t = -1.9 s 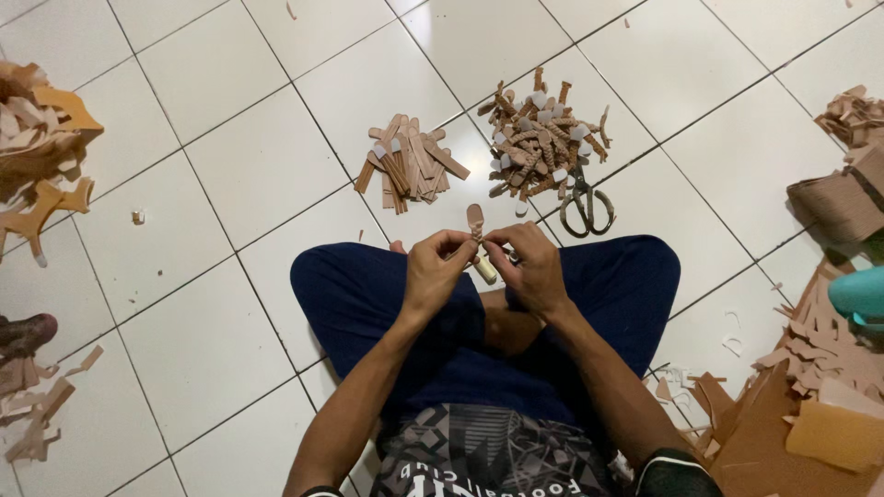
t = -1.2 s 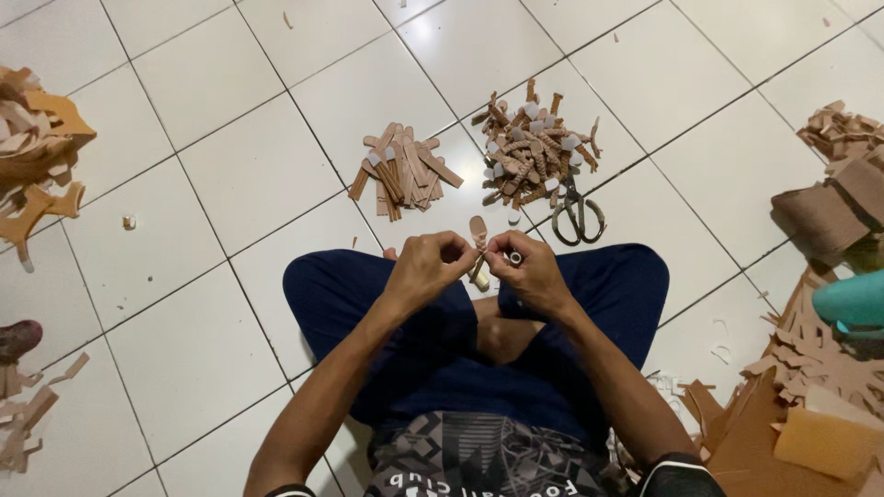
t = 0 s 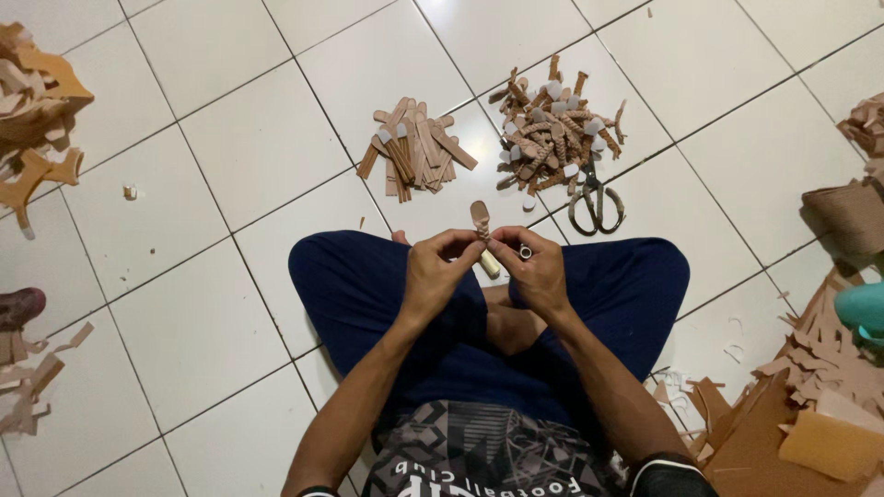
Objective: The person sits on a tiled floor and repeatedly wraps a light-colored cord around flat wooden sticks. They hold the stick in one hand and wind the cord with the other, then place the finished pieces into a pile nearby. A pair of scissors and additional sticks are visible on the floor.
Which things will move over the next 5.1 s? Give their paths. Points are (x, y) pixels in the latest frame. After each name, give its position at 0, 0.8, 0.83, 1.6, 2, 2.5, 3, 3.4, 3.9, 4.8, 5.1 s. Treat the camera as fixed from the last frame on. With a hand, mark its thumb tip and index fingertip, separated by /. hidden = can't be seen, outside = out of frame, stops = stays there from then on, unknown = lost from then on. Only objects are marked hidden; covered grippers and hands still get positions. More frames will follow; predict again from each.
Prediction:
tan braided strip with rounded tip: (482, 226) (475, 226) (473, 227) (476, 229) (511, 198) (535, 184) (553, 164) (555, 168) (546, 178) (549, 173) (541, 185)
small white thread tube: (525, 253) (516, 255) (516, 256) (521, 260) (545, 229) (575, 208) (592, 191) (595, 195) (589, 199) (596, 206) (592, 208)
left hand: (481, 244)/(480, 235) (474, 242)/(480, 237) (473, 243)/(478, 237) (476, 250)/(479, 246) (511, 216)/(505, 211) (530, 208)/(529, 201) (551, 190)/(546, 180) (556, 196)/(547, 184) (544, 201)/(536, 207) (549, 196)/(547, 185) (544, 211)/(541, 197)
right hand: (492, 243)/(491, 236) (486, 240)/(482, 242) (485, 241)/(481, 242) (488, 246)/(483, 239) (522, 213)/(523, 206) (544, 200)/(541, 195) (551, 172)/(558, 172) (547, 182)/(548, 186) (548, 180)/(553, 177) (554, 192)/(558, 188) (552, 198)/(552, 196)

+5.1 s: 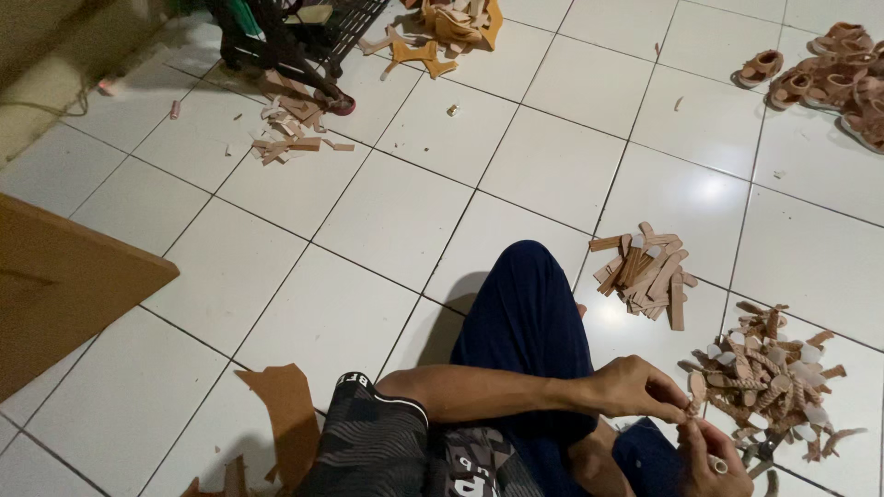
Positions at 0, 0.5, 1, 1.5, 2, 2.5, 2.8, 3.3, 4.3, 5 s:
tan braided strip with rounded tip: (695, 399) (719, 412) (710, 417) (654, 363) (540, 292) (555, 284) (568, 281) (583, 285) (616, 306) (641, 327)
small white thread tube: (717, 465) (741, 482) (723, 473) (660, 410) (565, 323) (581, 317) (604, 322) (615, 337) (644, 352) (668, 371)
left hand: (681, 419)/(685, 406) (702, 432)/(704, 418) (696, 434)/(696, 421) (639, 374)/(641, 366) (531, 312)/(527, 301) (553, 306)/(549, 296) (566, 310)/(565, 294) (578, 308)/(575, 299) (603, 325)/(602, 318) (627, 351)/(621, 343)
right hand: (691, 418)/(690, 417) (718, 432)/(717, 436) (704, 438)/(707, 440) (642, 386)/(630, 380) (543, 313)/(535, 309) (564, 302)/(555, 298) (582, 301)/(574, 299) (589, 311)/(592, 297) (615, 331)/(615, 324) (640, 345)/(643, 347)

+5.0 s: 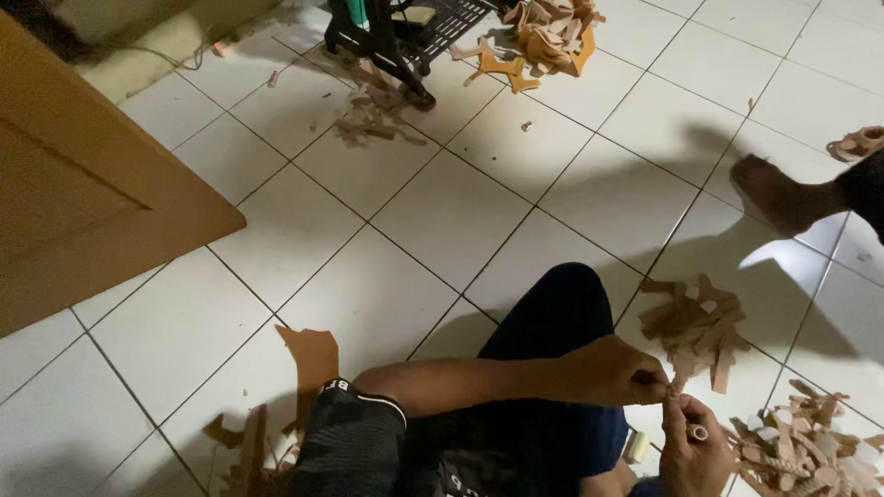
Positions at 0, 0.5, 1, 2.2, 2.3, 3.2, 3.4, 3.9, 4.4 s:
tan braided strip with rounded tip: (678, 381) (679, 388) (676, 379) (673, 382) (668, 375) (637, 369) (627, 367) (642, 384) (621, 366)
small white thread tube: (698, 433) (705, 445) (703, 445) (703, 440) (701, 439) (654, 420) (649, 425) (648, 427) (618, 425)
left hand: (660, 401)/(654, 391) (670, 406)/(668, 406) (665, 394)/(673, 390) (659, 406)/(660, 387) (657, 403)/(653, 391) (626, 386)/(621, 376) (623, 388)/(621, 382) (609, 396)/(611, 392) (606, 382)/(607, 378)
right hand: (672, 399)/(674, 403) (688, 409)/(683, 409) (676, 403)/(681, 396) (677, 403)/(674, 403) (674, 399)/(672, 401) (635, 389)/(621, 391) (631, 391)/(619, 386) (630, 383)/(628, 376) (615, 391)/(621, 388)

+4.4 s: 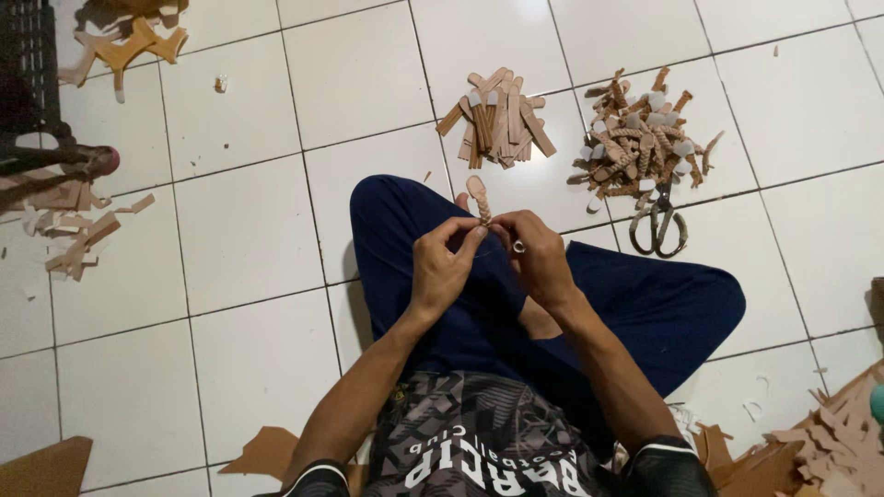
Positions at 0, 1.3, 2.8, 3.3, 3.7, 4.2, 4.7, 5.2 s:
tan braided strip with rounded tip: (482, 206) (521, 214) (518, 215) (511, 207) (518, 228) (508, 248) (525, 256) (524, 254)
small white thread tube: (518, 247) (552, 257) (565, 249) (562, 248) (574, 249) (563, 268) (628, 233) (575, 248)
left hand: (483, 230)/(483, 224) (517, 233)/(518, 238) (519, 239)/(518, 229) (519, 231)/(522, 226) (524, 247)/(507, 234) (522, 251)/(522, 245) (535, 260)/(539, 256) (530, 258)/(533, 254)
right hand: (495, 228)/(497, 220) (530, 236)/(539, 228) (533, 240)/(529, 239) (533, 229)/(530, 223) (540, 235)/(549, 223) (534, 253)/(548, 243) (587, 211)/(577, 210) (548, 236)/(550, 230)

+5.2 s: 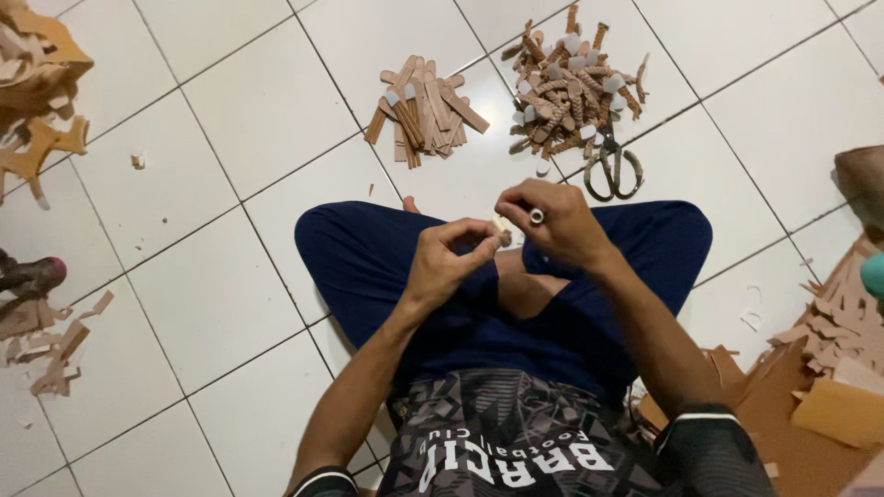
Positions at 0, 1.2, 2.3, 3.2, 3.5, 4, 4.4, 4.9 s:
tan braided strip with rounded tip: (489, 237) (491, 239) (442, 206) (504, 182) (528, 185) (504, 223) (486, 244) (469, 198)
small white thread tube: (536, 217) (526, 211) (515, 253) (539, 177) (544, 163) (530, 194) (506, 241) (538, 217)
left hand: (495, 240)/(498, 235) (497, 239)/(495, 229) (468, 215)/(466, 211) (500, 175)/(475, 131) (535, 186)/(531, 148) (521, 227)/(510, 165) (506, 244)/(513, 177) (480, 194)/(470, 187)
right hand: (506, 213)/(507, 206) (499, 218)/(497, 208) (485, 239)/(492, 239) (535, 175)/(532, 180) (545, 171)/(544, 153) (545, 197)/(548, 189) (510, 243)/(503, 223) (529, 221)/(516, 214)

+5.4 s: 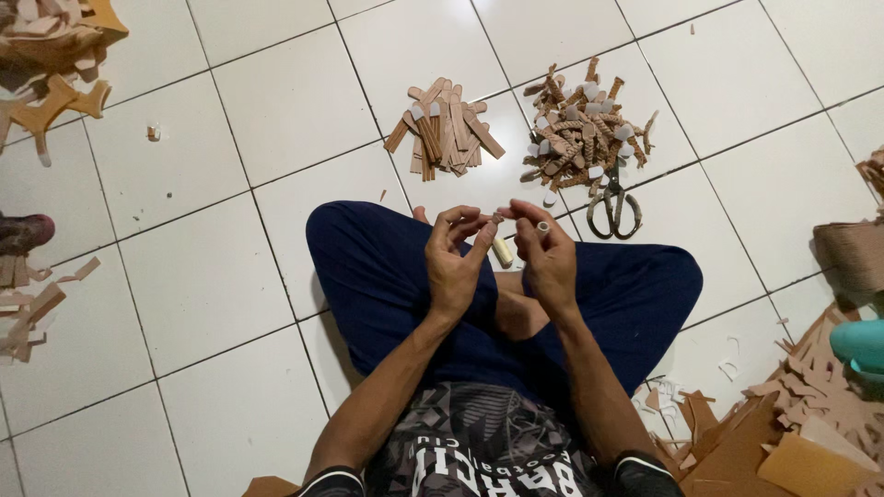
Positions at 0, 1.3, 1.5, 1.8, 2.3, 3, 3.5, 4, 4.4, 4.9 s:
small white thread tube: (543, 228) (567, 223) (559, 223) (555, 225) (534, 222) (528, 248) (515, 255) (518, 257) (521, 254) (515, 262)
flat tan slit strip with rounded tip: (424, 141) (424, 141) (424, 141) (424, 149) (506, 221) (492, 256) (503, 267) (489, 260) (487, 263) (495, 274)
left hand: (491, 231)/(476, 215) (433, 168)/(429, 165) (438, 148)/(428, 142) (431, 130)/(420, 126) (503, 236)/(511, 226) (487, 239)/(484, 237) (483, 247)/(493, 259) (486, 254)/(480, 251) (481, 247)/(479, 249) (484, 252)/(487, 257)
right hand: (520, 228)/(512, 215) (546, 198)/(540, 201) (538, 200)/(533, 206) (535, 206)/(530, 211) (510, 209)/(504, 207) (500, 246)/(497, 241) (494, 250)/(501, 241) (498, 252)/(495, 255) (496, 249)/(492, 253) (496, 251)/(498, 243)

